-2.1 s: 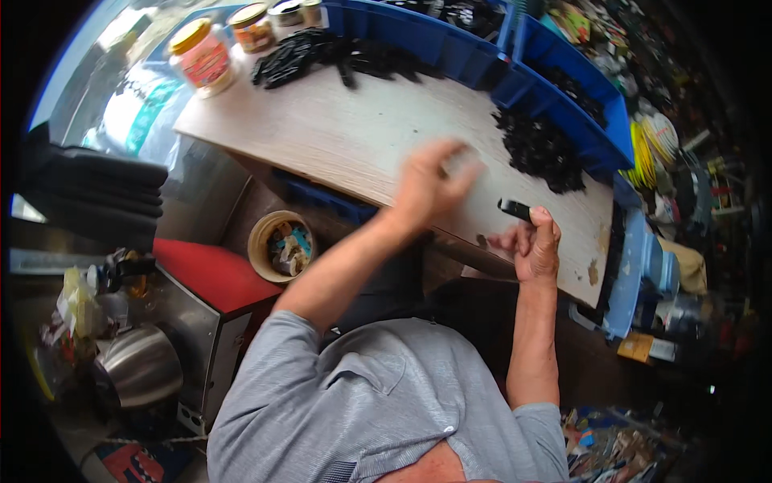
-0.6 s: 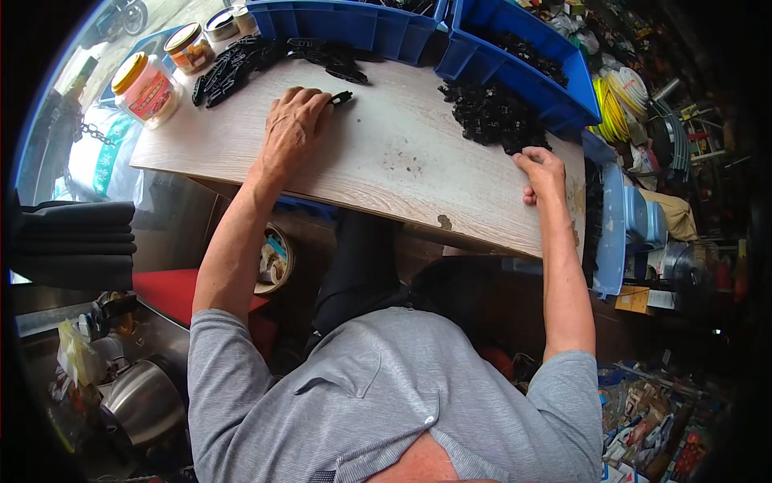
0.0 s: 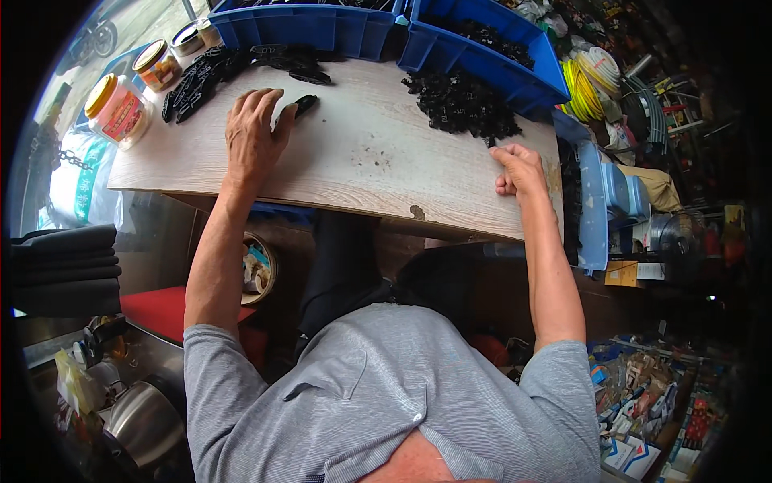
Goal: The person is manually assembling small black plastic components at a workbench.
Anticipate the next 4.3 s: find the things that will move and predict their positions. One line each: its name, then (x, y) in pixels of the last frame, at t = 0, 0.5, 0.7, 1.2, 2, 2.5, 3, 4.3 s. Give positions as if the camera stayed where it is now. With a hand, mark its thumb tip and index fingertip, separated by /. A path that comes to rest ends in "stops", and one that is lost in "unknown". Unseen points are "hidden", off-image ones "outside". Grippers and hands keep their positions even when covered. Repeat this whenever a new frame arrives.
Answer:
black oblong plastic housing: (302, 107) (302, 107) (302, 107) (302, 107) (432, 172) (439, 171) (442, 176) hidden
small black plastic clip: (492, 145) (469, 169) (464, 163) (457, 169) (445, 166) hidden hidden hidden
left hand: (289, 104)/(283, 89) (459, 167)/(463, 153) (454, 156)/(454, 158) (412, 146)/(407, 135) (437, 178)/(438, 166) (436, 164)/(436, 167) (430, 165)/(429, 161) (378, 110)/(369, 102)
right hand: (491, 149)/(497, 155) (477, 162)/(469, 173) (477, 160)/(465, 165) (469, 169)/(468, 166) (457, 160)/(457, 156) (453, 160)/(451, 160) (457, 167)/(460, 185) (487, 154)/(493, 158)

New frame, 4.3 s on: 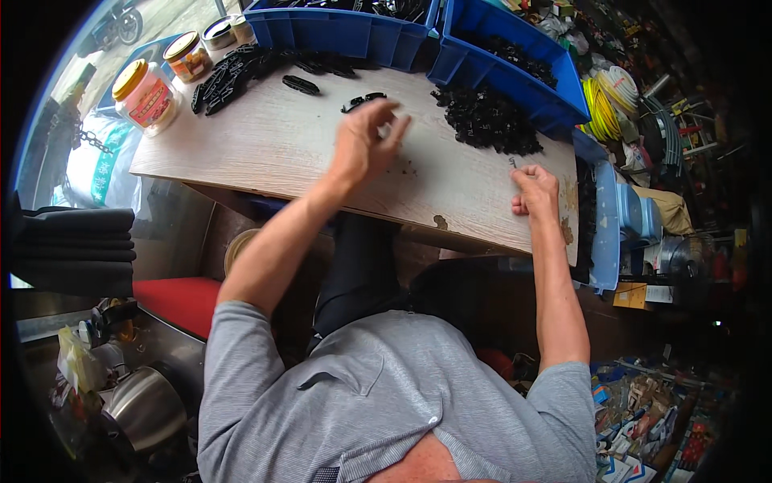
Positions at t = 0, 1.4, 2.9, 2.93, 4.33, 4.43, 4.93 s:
black oblong plastic housing: (364, 101) (395, 120) (495, 175) (507, 175) hidden hidden hidden
black oblong plastic housing: (300, 85) (300, 85) (300, 85) (300, 85) (300, 85) (300, 85) (336, 97)
small black plastic clip: (513, 163) (466, 168) hidden hidden hidden hidden hidden
left hand: (405, 119)/(395, 111) (390, 128)/(388, 115) (452, 144)/(445, 137) (451, 142)/(445, 135) (436, 170)/(439, 156) (376, 129)/(382, 106) (339, 105)/(343, 76)
right hand: (506, 168)/(512, 172) (478, 171)/(477, 170) (511, 175)/(504, 194) (522, 175)/(514, 193) (478, 175)/(476, 175) (479, 174)/(477, 177) (484, 172)/(478, 170)

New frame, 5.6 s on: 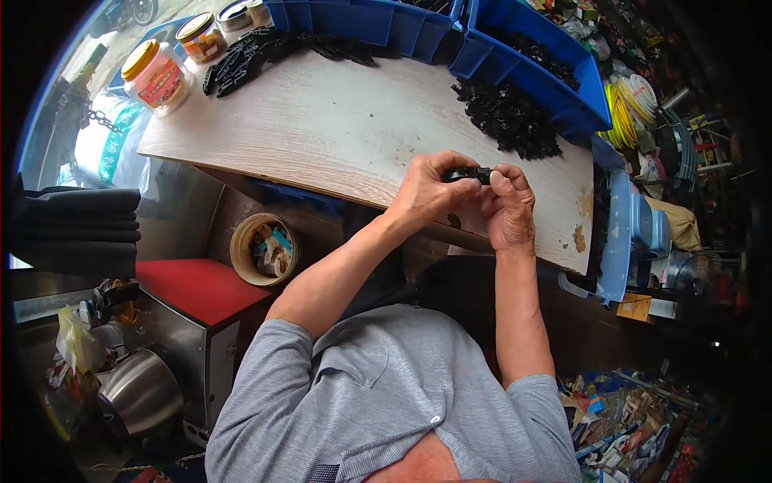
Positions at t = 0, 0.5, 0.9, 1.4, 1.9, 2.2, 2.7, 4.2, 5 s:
black oblong plastic housing: (464, 174) (480, 181) (477, 180) (550, 174) hidden hidden hidden hidden hidden
left hand: (478, 184)/(474, 170) (479, 174)/(478, 178) (469, 170)/(472, 176) (481, 167)/(477, 153) (498, 149)/(497, 144) (494, 149)/(493, 143) (483, 157)/(483, 153) (484, 157)/(481, 165) (382, 87)/(388, 73)
right hand: (496, 176)/(497, 170) (491, 175)/(492, 168) (484, 171)/(481, 183) (563, 180)/(552, 192) (570, 186)/(561, 193) (541, 175)/(540, 185) (524, 167)/(526, 174) (495, 167)/(492, 163) (502, 167)/(500, 171)

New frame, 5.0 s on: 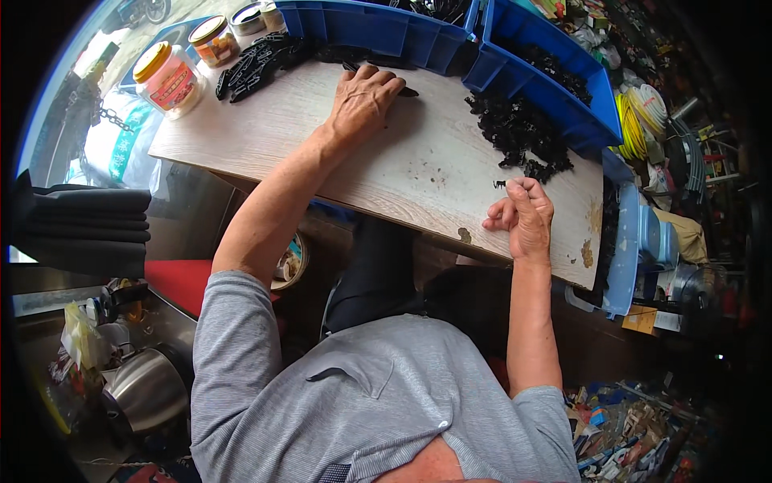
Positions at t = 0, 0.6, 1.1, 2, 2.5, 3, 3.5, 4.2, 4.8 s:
black oblong plastic housing: (403, 91) (390, 84) (452, 160) (500, 199) (494, 201) (580, 198) hidden hidden hidden
left hand: (393, 97)/(399, 83) (382, 90)/(382, 76) (454, 166)/(449, 153) (498, 188)/(496, 193) (490, 192)/(490, 196) (493, 186)/(490, 180) (499, 164)/(502, 156) (503, 174)/(504, 167) (513, 203)/(517, 183)
right hand: (512, 182)/(510, 185) (515, 183)/(514, 184) (526, 184)/(520, 181) (514, 191)/(512, 189) (502, 193)/(503, 207) (593, 206)/(578, 220) (577, 204)/(569, 207) (529, 174)/(522, 177) (531, 168)/(523, 180)

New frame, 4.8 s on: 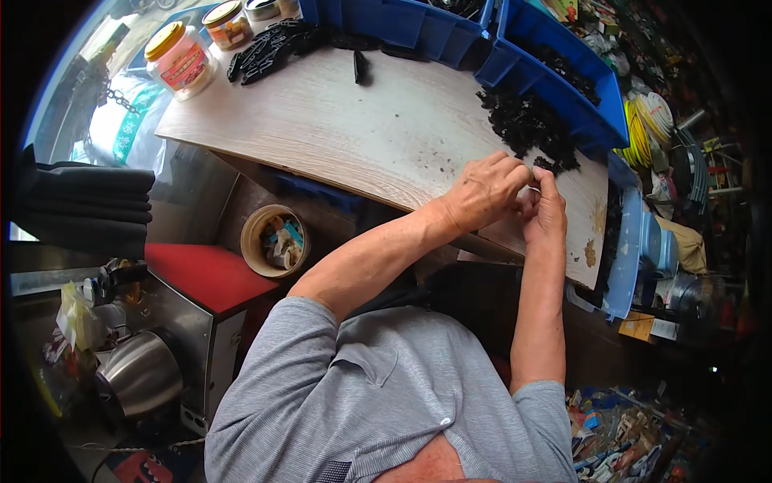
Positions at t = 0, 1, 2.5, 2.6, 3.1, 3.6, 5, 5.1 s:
black oblong plastic housing: (359, 66) (359, 66) (489, 179) (494, 180) (489, 178) (490, 178) hidden hidden
left hand: (521, 198)/(526, 178) (503, 173)/(503, 163) (495, 188)/(495, 175) (498, 188)/(498, 177) (496, 181)/(492, 179) (489, 172)/(487, 178) (505, 167)/(503, 172) (504, 166)/(502, 173)
right hand: (539, 165)/(531, 177) (523, 177)/(519, 177) (519, 180)/(518, 177) (520, 181)/(520, 178) (512, 178)/(511, 176) (507, 173)/(501, 181) (543, 190)/(539, 192) (535, 186)/(529, 185)

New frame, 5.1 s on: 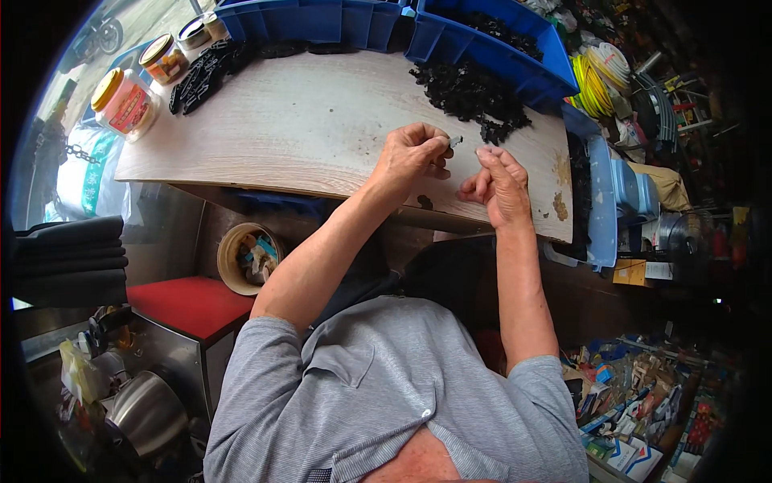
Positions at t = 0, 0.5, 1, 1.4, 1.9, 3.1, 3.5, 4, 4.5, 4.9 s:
black oblong plastic housing: (332, 50) (332, 50) (338, 52) (357, 78) (355, 88) (454, 165) (483, 153) hidden hidden hidden
black oblong plastic housing: hidden hidden hidden hidden hidden hidden hidden (318, 65) (347, 86) (344, 89)
small black plastic clip: (455, 141) (456, 156) (461, 158) (461, 155) (463, 151) hidden hidden hidden hidden hidden
left hand: (446, 137)/(447, 144) (446, 143)/(445, 145) (325, 62)/(332, 50) (350, 87)/(354, 76) (355, 96)/(350, 88) (453, 154)/(454, 160) (354, 86)/(353, 64) (302, 76)/(312, 54) (341, 91)/(341, 77) (347, 85)/(340, 72)
right hand: (484, 150)/(479, 151) (465, 152)/(465, 156) (473, 151)/(472, 156) (472, 150)/(471, 153) (474, 148)/(472, 151) (466, 155)/(468, 170) (511, 152)/(504, 173) (525, 141)/(523, 146) (484, 133)/(486, 135) (488, 137)/(488, 139)

